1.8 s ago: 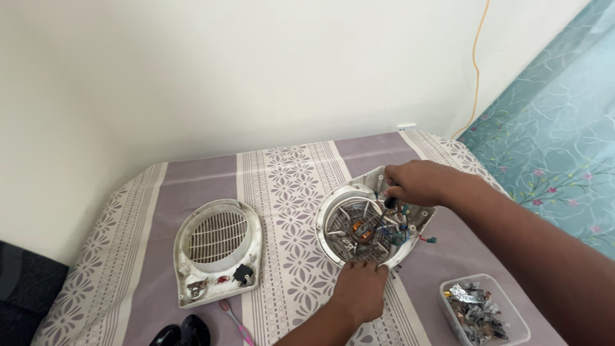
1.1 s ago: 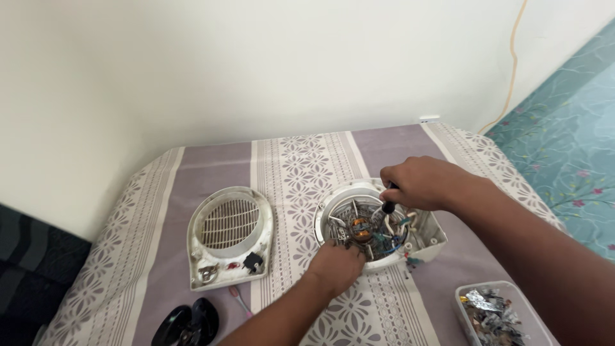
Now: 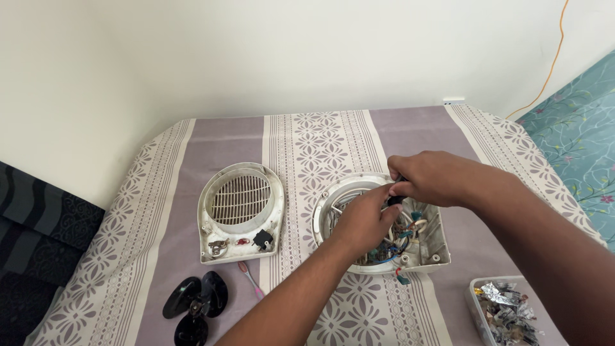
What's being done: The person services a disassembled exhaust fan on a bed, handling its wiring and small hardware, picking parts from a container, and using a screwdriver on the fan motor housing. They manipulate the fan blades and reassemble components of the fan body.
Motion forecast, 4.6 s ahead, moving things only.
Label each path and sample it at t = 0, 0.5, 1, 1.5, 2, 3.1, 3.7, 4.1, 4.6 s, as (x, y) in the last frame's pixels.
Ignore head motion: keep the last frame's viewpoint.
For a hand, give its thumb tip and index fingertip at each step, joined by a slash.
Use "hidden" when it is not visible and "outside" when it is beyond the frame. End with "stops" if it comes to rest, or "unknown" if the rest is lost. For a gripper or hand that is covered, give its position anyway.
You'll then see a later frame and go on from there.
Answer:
black-handled screwdriver: (394, 201) (388, 193) (398, 199) (395, 197) (397, 195) (400, 192) (384, 197) (389, 192) (387, 188)
left hand: (398, 208)/(395, 191) (393, 206)/(384, 196) (400, 210)/(391, 203) (402, 206)/(392, 187) (402, 204)/(393, 186) (408, 204)/(391, 190) (387, 214)/(374, 189) stops
right hand: (395, 192)/(401, 180) (387, 196)/(387, 184) (401, 179)/(421, 177) (395, 181)/(406, 172) (402, 186)/(402, 177) (404, 187)/(411, 170) (388, 195)/(385, 175) (387, 188)/(396, 169) (392, 182)/(389, 165)

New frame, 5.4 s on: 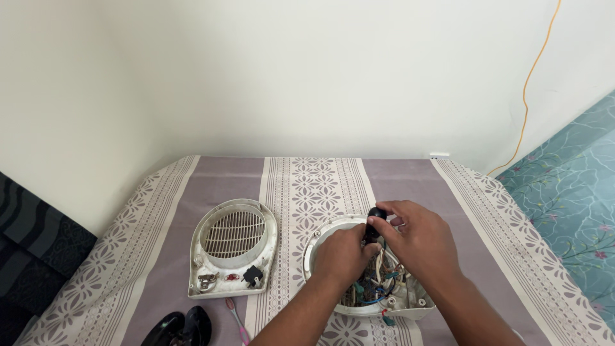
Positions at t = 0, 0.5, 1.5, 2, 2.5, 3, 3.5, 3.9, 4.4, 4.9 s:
left hand: (378, 248)/(368, 236) (381, 241)/(369, 217) (384, 234)/(372, 220) (389, 234)/(376, 219) (389, 234)/(380, 210) (388, 233)/(379, 213) (388, 235)/(376, 220) (385, 236)/(372, 221) (392, 239)/(368, 226) (389, 241)/(367, 231)
right hand: (374, 222)/(381, 205) (374, 218)/(378, 203) (376, 219)/(384, 204) (379, 214)/(384, 204) (383, 215)/(385, 200) (384, 215)/(382, 200) (384, 222)/(396, 199) (381, 223)/(388, 199) stops

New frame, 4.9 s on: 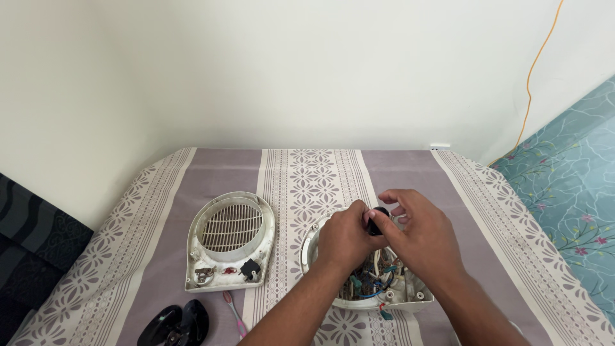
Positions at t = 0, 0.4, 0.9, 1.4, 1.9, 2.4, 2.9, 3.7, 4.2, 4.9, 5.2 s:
black-handled screwdriver: (375, 224) (372, 231) (369, 236) (366, 240) (358, 239) (360, 235) (360, 235) (359, 236) (364, 224) (363, 226) (366, 221)
left hand: (387, 235)/(364, 225) (394, 238)/(378, 224) (382, 247)/(378, 234) (375, 245)/(373, 236) (375, 248)/(365, 240) (381, 250)/(367, 237) (377, 251)/(369, 236) (378, 251)/(362, 243) (374, 247)/(355, 238) (370, 247)/(355, 242) (374, 236)/(363, 214)
right hand: (374, 215)/(384, 195) (351, 187)/(374, 157) (335, 196)/(350, 185) (348, 204)/(362, 197) (340, 206)/(355, 199) (341, 205)/(358, 192) (345, 204)/(361, 199) (345, 206)/(358, 199) (357, 196)/(371, 184) (361, 218)/(367, 207) (367, 215)/(373, 202)

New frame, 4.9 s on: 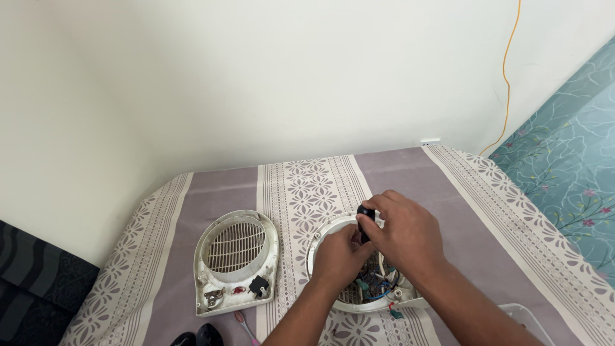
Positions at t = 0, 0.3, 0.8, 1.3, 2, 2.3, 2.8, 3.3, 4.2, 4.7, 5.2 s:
black-handled screwdriver: (365, 226) (368, 221) (372, 219) stops
left hand: (375, 246)/(360, 243) (377, 234)/(364, 215) (377, 233)/(366, 206) (372, 228)/(365, 206) (376, 232)/(369, 211) (381, 232)/(369, 211) (381, 234)/(365, 218) (384, 230)/(368, 206) (380, 228)/(371, 206) (381, 227)/(368, 205) (380, 229)/(366, 209)
right hand: (362, 219)/(367, 207) (367, 215)/(372, 202) (377, 213)/(375, 200) (381, 211)/(382, 188) (376, 220)/(376, 198) (379, 215)/(382, 199) (377, 218)/(377, 203) (377, 218)/(372, 204) (381, 219)/(375, 203) (385, 214)/(384, 196) (379, 215)/(381, 197)

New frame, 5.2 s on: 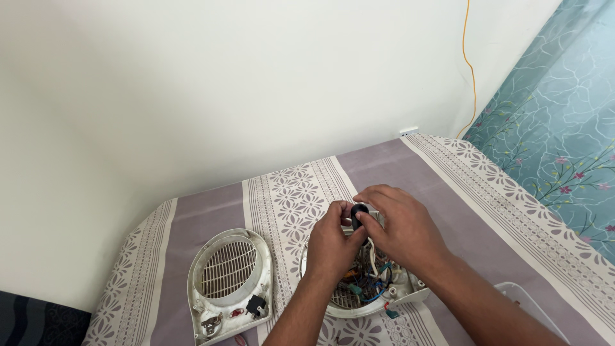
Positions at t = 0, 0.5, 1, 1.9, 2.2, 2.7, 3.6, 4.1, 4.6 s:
black-handled screwdriver: (358, 219) (359, 218) (361, 219) (362, 218) (361, 220) (361, 226) (349, 232) (345, 234) (342, 240)
left hand: (366, 228)/(350, 210) (367, 227)/(352, 214) (370, 224)/(355, 207) (367, 228)/(358, 207) (368, 234)/(354, 213) (373, 237)/(354, 220) (361, 240)/(346, 226) (360, 241)/(343, 221) (356, 250)/(338, 234)
right hand: (360, 215)/(361, 198) (357, 223)/(356, 207) (364, 217)/(355, 202) (368, 216)/(357, 199) (358, 221)/(353, 204) (359, 223)/(357, 211) (354, 231)/(339, 216) (399, 241)/(386, 228) (411, 267)/(415, 252)

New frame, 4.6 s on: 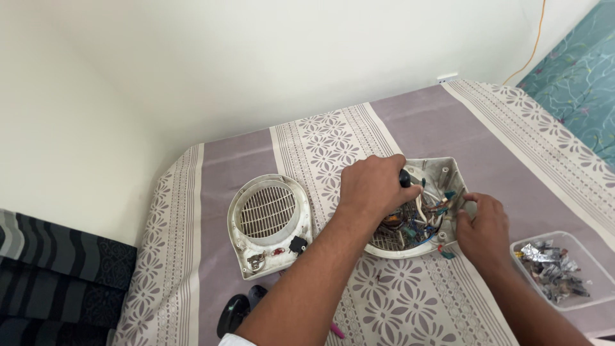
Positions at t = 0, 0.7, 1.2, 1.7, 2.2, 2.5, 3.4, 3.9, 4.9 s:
black-handled screwdriver: (404, 182) (413, 185) (400, 200) hidden hidden hidden hidden hidden (396, 190)
left hand: (421, 192)/(398, 176) (409, 186)/(415, 168) (420, 186)/(399, 179) (423, 154)/(397, 158) (427, 164)/(412, 143) (418, 160)/(410, 144) (405, 169)/(409, 159) (401, 168)/(401, 161) (397, 175)/(399, 170)
right hand: (462, 212)/(467, 197) (457, 221)/(453, 213) (458, 226)/(452, 216) (460, 227)/(454, 213) (461, 226)/(455, 210) (461, 224)/(456, 210) (465, 223)/(463, 211) stops

